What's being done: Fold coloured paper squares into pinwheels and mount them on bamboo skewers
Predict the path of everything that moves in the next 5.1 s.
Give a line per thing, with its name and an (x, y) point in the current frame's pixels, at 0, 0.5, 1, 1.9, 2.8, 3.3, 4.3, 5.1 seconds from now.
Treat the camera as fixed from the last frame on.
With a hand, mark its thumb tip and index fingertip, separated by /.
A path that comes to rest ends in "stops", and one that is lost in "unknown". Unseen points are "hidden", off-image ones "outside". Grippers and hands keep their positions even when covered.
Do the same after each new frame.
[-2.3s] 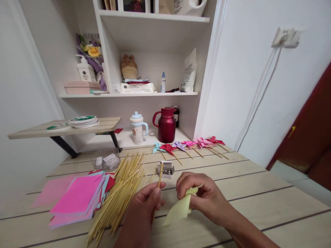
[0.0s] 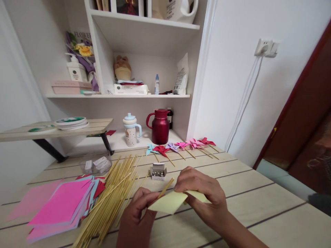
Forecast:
yellow paper pinwheel: (176, 200) (177, 199) (177, 199) (178, 199) (181, 203) (182, 205) (179, 204) (170, 212)
bamboo skewer: (157, 198) (157, 198) (159, 197) (159, 198) (157, 200) (158, 201) (157, 199) (151, 191)
left hand: (161, 200)/(163, 194) (160, 201)/(162, 196) (159, 201)/(163, 196) (156, 203)/(161, 195) (140, 208)/(152, 196) (138, 209)/(153, 197) (134, 207)/(151, 195) (149, 198)/(152, 188)
right hand: (180, 192)/(174, 193) (181, 191)/(176, 191) (181, 191)/(176, 191) (181, 189)/(177, 191) (182, 190)/(185, 192) (184, 191)/(182, 193) (182, 193)/(181, 189) (180, 204)/(172, 199)

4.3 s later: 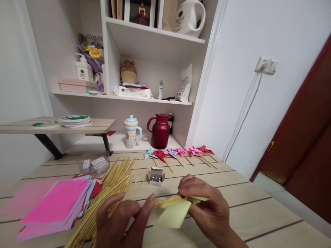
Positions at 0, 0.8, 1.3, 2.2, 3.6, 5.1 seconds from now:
yellow paper pinwheel: (178, 210) (170, 217) (185, 198) (183, 184) (181, 186) (179, 206)
bamboo skewer: (156, 204) (150, 196) (149, 210) outside (151, 202) (151, 198)
left hand: (133, 210)/(150, 199) (147, 202)/(151, 192) (149, 194)/(152, 197) outside (152, 201)/(151, 209) (159, 198)/(160, 201)
right hand: (182, 199)/(182, 195) (180, 210)/(173, 204) (181, 190)/(183, 191) (183, 180)/(187, 178) (180, 182)/(182, 180) (183, 199)/(178, 200)

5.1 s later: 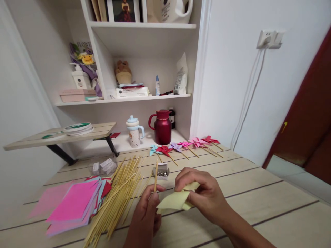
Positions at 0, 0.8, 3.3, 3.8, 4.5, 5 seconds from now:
yellow paper pinwheel: (179, 198) (179, 199) (178, 198) (178, 197) (180, 193) (182, 180)
bamboo skewer: (155, 193) (159, 193) hidden hidden hidden (136, 192)
right hand: (183, 192)/(176, 193) (185, 191)/(177, 194) (182, 188)/(175, 192) (184, 188)/(176, 191) (184, 187)/(178, 187) (182, 176)/(182, 175)

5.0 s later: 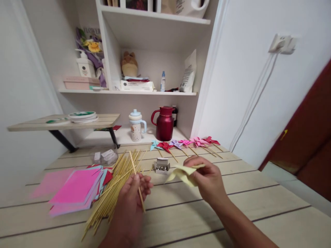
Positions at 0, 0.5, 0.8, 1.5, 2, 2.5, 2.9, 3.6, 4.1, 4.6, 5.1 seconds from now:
yellow paper pinwheel: (184, 174) (179, 170) (179, 171) (180, 169) (184, 164) (189, 158) (189, 159) (187, 160) stops
bamboo skewer: (138, 182) (133, 179) (133, 178) (135, 166) (119, 182) hidden hidden hidden hidden hidden hidden
bamboo skewer: hidden hidden hidden hidden hidden hidden hidden hidden hidden (142, 195) (145, 203)
left hand: (143, 176)/(145, 178) (135, 171)/(135, 173) (135, 172)/(135, 169) (137, 171)/(141, 169) (113, 179)/(114, 182) (109, 191)/(117, 191) (109, 197)/(116, 197) (126, 199)/(126, 201) (113, 205)/(125, 205) (133, 202)/(143, 200) (148, 201)/(147, 206)
right hand: (185, 170)/(185, 169) (180, 167)/(183, 166) (179, 168)/(182, 167) (181, 166)/(183, 164) (185, 163)/(186, 161) (191, 158)/(193, 156) (190, 158)/(193, 156) (187, 160)/(191, 158) stops

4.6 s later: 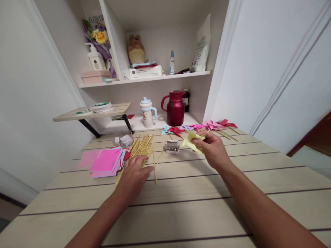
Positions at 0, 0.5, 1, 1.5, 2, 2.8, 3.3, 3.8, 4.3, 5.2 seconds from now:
yellow paper pinwheel: (192, 141) (193, 140) (193, 140) (194, 139) (193, 140) (189, 144) (187, 149) (196, 140) (184, 158) (189, 155)
bamboo skewer: (155, 167) (158, 173) (173, 181) (174, 168) (175, 167) (153, 150) (161, 160) (167, 153) stops
left hand: (148, 172)/(156, 171) (160, 172)/(159, 176) (175, 180)/(173, 180) (171, 171)/(175, 169) (171, 166)/(175, 170) (150, 148)/(152, 148) (162, 149)/(166, 147) (174, 153)/(176, 152) (172, 152)/(173, 158) (168, 159)/(170, 150)
right hand: (193, 141)/(196, 138) (194, 139)/(198, 137) (194, 140)/(197, 138) (195, 139)/(198, 137) (195, 139)/(197, 137) (191, 142)/(194, 140) (187, 146)/(190, 144) (197, 139)/(200, 138) (188, 155)/(186, 154) (192, 153)/(188, 149)

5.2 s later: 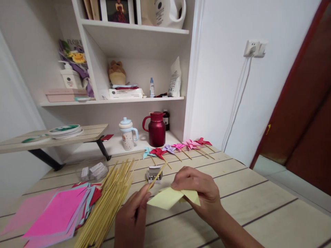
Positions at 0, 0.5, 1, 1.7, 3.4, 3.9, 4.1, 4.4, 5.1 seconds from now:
yellow paper pinwheel: (173, 198) (172, 196) (177, 193) (179, 194) (181, 200) (183, 199) (183, 200) (172, 187) (172, 186)
bamboo skewer: (150, 187) (154, 190) (156, 191) (158, 193) hidden hidden hidden (149, 195) (150, 197)
left hand: (150, 199)/(152, 186) (151, 200)/(153, 188) (151, 202)/(155, 191) (148, 207)/(154, 194) unknown
right hand: (177, 193)/(172, 189) (177, 191)/(172, 187) (180, 189)/(177, 185) (181, 190)/(179, 186) (182, 186)/(178, 186) (186, 190)/(181, 188) (185, 190)/(180, 188) (177, 181)/(171, 178) (174, 183)/(173, 175)

